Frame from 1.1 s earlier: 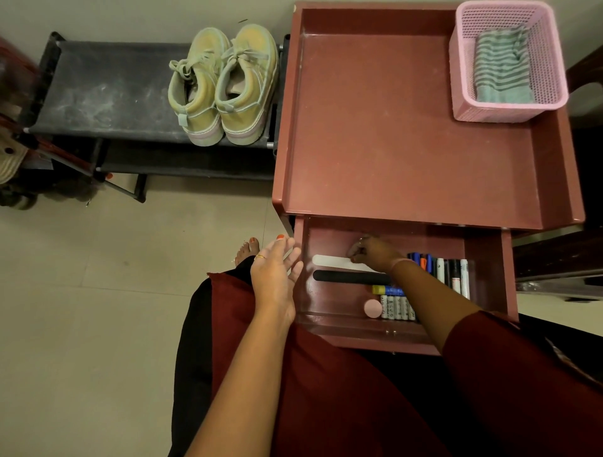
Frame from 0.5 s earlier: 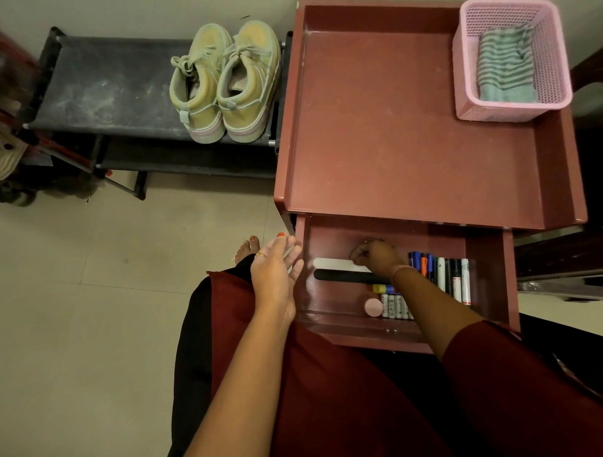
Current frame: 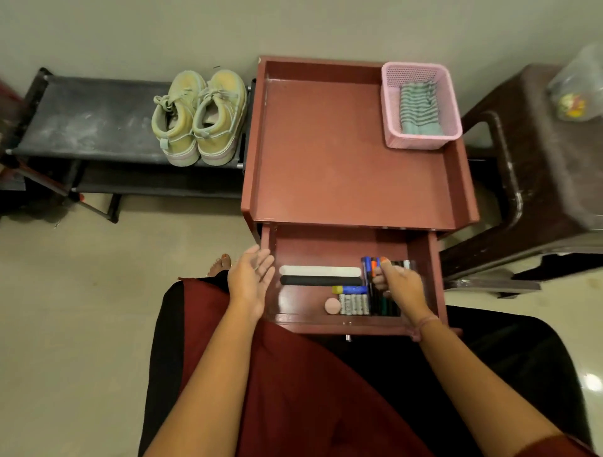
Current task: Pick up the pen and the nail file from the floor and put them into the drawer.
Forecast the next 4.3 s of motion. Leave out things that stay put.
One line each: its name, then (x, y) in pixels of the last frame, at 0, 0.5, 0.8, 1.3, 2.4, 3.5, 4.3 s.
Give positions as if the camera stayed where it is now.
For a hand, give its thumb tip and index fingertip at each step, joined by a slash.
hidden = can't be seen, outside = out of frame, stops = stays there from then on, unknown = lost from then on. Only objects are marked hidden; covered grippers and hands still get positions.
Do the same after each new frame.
red-brown wooden drawer: (349, 281) (349, 281) (353, 283) (351, 273) (348, 243) (344, 233) (357, 247)
left hand: (258, 253)/(262, 246) (304, 308)/(314, 308) (305, 325)/(307, 338) (284, 297)/(299, 315) (277, 250)/(294, 254) (283, 233)/(300, 231) (290, 234)/(297, 226)
right hand: (382, 260)/(374, 274) (427, 319)/(416, 317) (418, 326)/(403, 334) (414, 315)/(392, 320) (412, 242)/(386, 262) (407, 219)/(383, 233) (452, 224)/(412, 224)

